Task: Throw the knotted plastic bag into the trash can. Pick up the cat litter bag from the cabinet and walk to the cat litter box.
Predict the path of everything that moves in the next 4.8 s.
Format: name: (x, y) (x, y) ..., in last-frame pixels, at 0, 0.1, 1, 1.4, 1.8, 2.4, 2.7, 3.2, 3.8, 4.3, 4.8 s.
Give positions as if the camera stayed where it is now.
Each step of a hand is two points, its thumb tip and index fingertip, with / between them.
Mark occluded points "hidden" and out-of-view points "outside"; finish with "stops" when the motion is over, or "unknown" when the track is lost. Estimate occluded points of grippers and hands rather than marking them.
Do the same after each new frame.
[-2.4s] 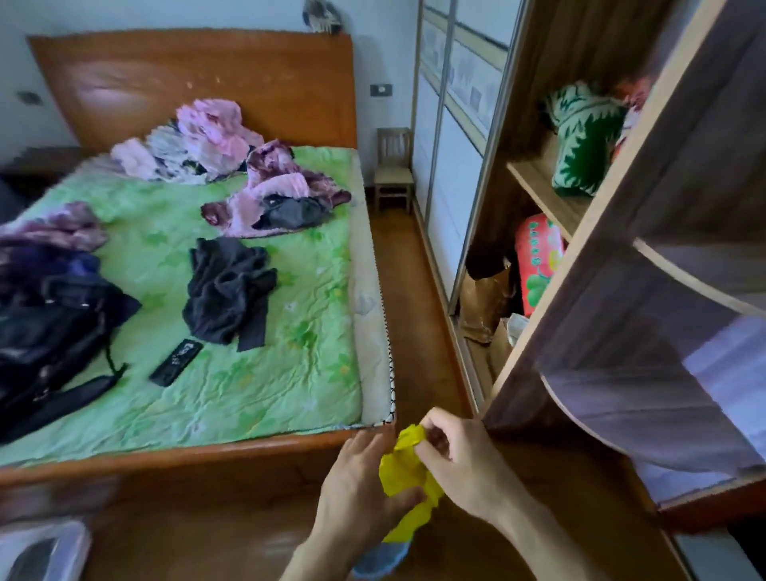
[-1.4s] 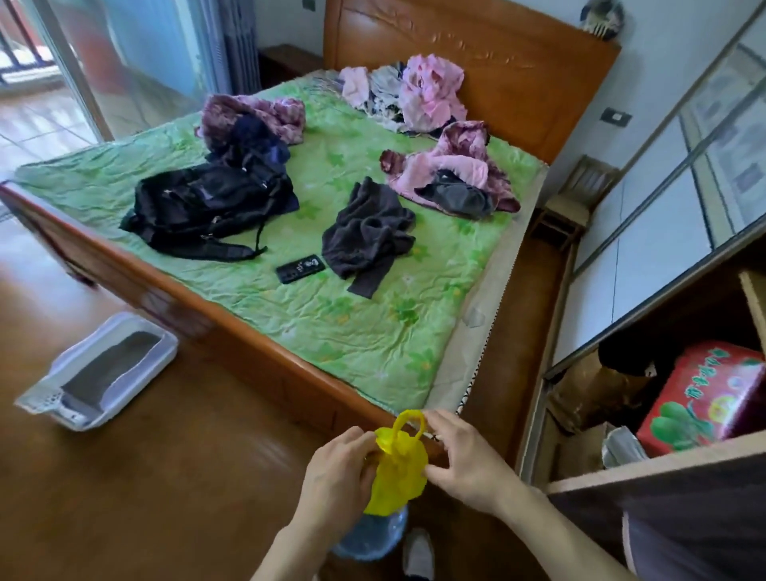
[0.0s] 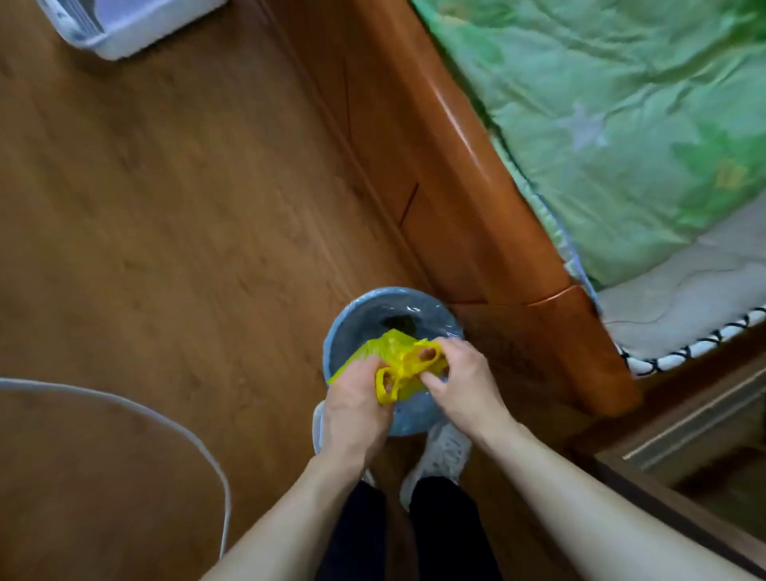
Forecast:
left hand: (397, 383)/(404, 375) (389, 373)/(394, 369) (374, 374)/(366, 350) (365, 361)/(358, 336) (279, 382)/(224, 266) unknown
right hand: (420, 376)/(423, 364) (414, 368)/(418, 358) (398, 376)/(402, 361) (414, 353)/(412, 327) unknown

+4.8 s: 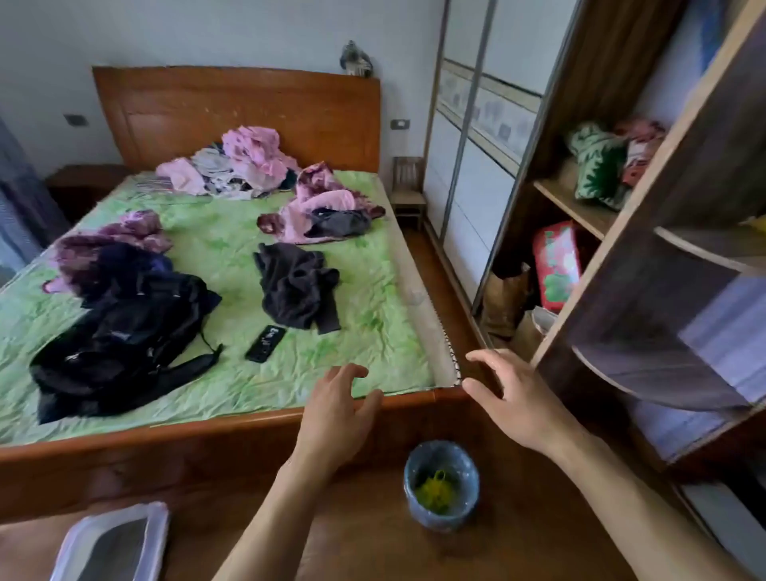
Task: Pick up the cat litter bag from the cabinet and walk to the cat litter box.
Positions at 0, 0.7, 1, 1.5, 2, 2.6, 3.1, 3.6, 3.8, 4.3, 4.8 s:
white and yellow cat litter bag: (756, 223) (756, 223) (756, 223) (756, 223) (756, 223) outside outside outside outside (765, 260) (756, 272)
left hand: (379, 388)/(367, 370) (755, 350)/(734, 327) outside outside outside outside outside outside outside outside outside
right hand: (466, 379)/(466, 357) outside outside outside outside outside outside outside outside outside outside

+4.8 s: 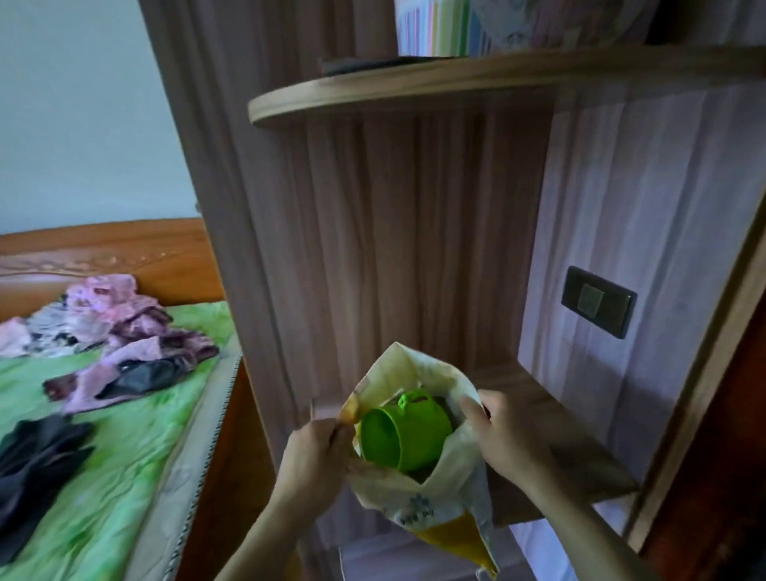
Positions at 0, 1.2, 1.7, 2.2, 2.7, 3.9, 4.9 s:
white and yellow cat litter bag: (419, 467) outside outside hidden hidden hidden outside
green plastic cup: (405, 435) outside outside hidden hidden hidden hidden
right hand: (462, 394)/(479, 428) outside outside unknown

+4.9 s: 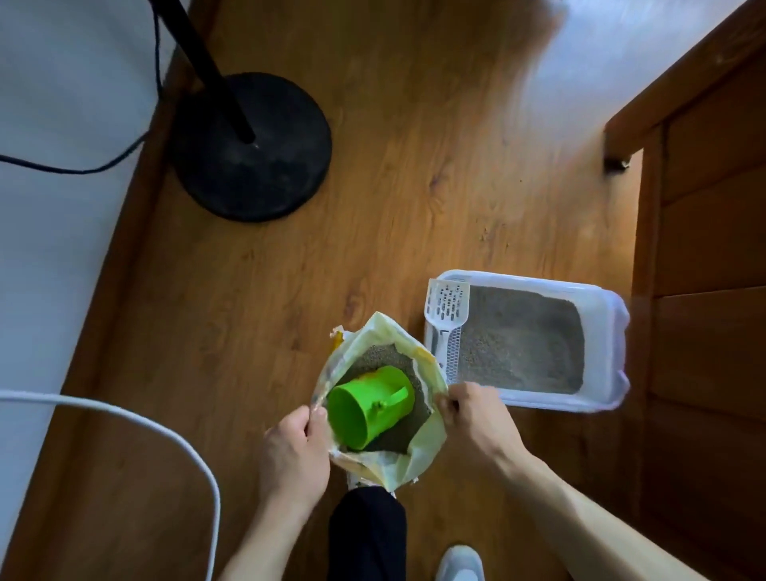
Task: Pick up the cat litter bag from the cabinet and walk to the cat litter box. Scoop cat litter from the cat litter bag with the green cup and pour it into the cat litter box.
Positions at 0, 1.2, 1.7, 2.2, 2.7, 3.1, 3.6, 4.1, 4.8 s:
white and yellow cat litter bag: (379, 404) (386, 346) (381, 358) (377, 358) (381, 355) (383, 357) (381, 362) (381, 363) (400, 354)
green plastic cup: (370, 406) (375, 340) (367, 344) (377, 338) (388, 327) (378, 335) (375, 340) (384, 331) (411, 326)
left hand: (315, 408)/(315, 444) (343, 329)/(337, 353) (342, 342)/(337, 351) (343, 342)/(339, 349) (349, 342)/(347, 350) (348, 344)/(347, 351) (345, 346)/(345, 353) (344, 344)/(344, 353) (370, 348)/(358, 322)
right hand: (442, 396)/(452, 422) (409, 334)/(429, 347) (373, 346)/(375, 328) (374, 337)/(394, 343) (377, 347)/(387, 349) (373, 352)/(387, 350) (390, 332)/(402, 343) (408, 329)/(415, 340) (439, 330)/(438, 340)

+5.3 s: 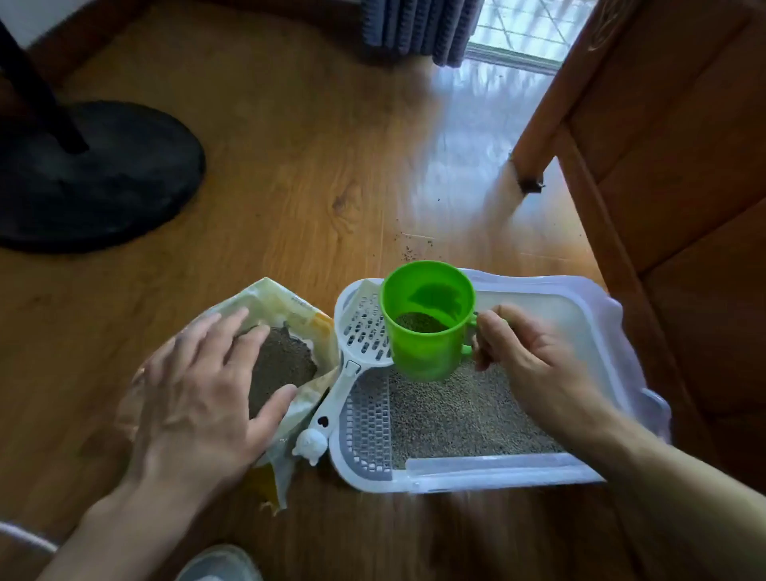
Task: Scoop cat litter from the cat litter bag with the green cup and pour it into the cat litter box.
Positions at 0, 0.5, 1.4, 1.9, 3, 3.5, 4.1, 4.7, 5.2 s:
white and yellow cat litter bag: (266, 377) (266, 377) (266, 377) (266, 377) (266, 377) (266, 377) (266, 377) (224, 380) (225, 388)
green plastic cup: (427, 320) (509, 360) (557, 379) (549, 387) (540, 374) (451, 306) (235, 361) (248, 366) (223, 379)
left hand: (290, 390)/(256, 345) (305, 374)/(272, 340) (330, 391)/(302, 355) (344, 420)/(324, 376) (344, 434)/(335, 378) (266, 411)/(262, 383) (171, 414)/(157, 382) (182, 427)/(164, 381) (171, 414)/(157, 379)
right hand: (483, 313)/(480, 350) (518, 345)/(543, 367) (539, 361)/(569, 371) (537, 371)/(575, 387) (529, 366)/(547, 364) (448, 305)/(480, 322) (218, 372)/(253, 369) (224, 419)/(231, 407) (249, 349)/(271, 368)

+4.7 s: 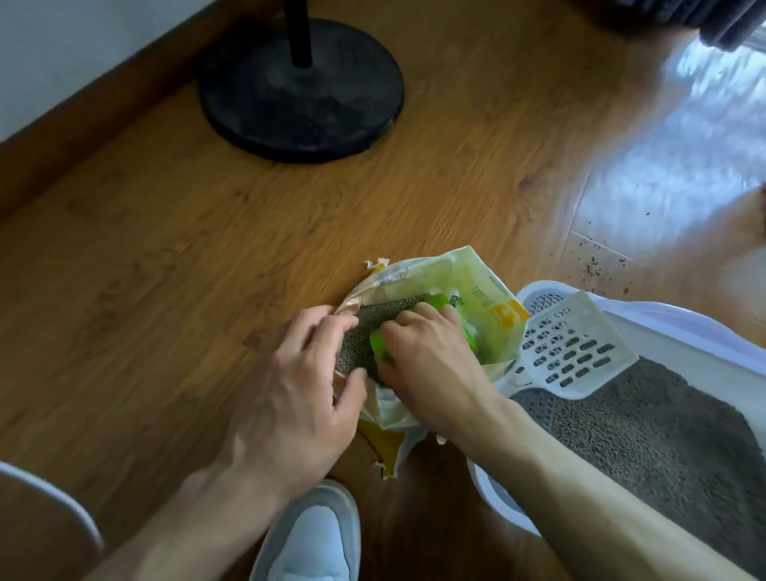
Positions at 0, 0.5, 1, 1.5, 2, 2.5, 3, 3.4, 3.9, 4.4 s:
white and yellow cat litter bag: (413, 341) (415, 351) (411, 358) (421, 342) stops
green plastic cup: (421, 331) (406, 338) (454, 319) (484, 321) (676, 351) (757, 467) outside outside outside outside
left hand: (365, 372)/(359, 319) (361, 355)/(355, 314) (365, 361)/(360, 311) (375, 359)/(366, 317) (487, 421)/(463, 362) (508, 456)/(515, 394) (506, 454)/(512, 394) (503, 456)/(509, 397) (504, 456)/(509, 398) (513, 454)/(514, 401)
right hand: (382, 373)/(396, 366) (439, 317)/(459, 348) (515, 315)/(500, 349) (554, 317)/(538, 361) outside/(759, 419) outside outside (765, 445)/outside outside outside

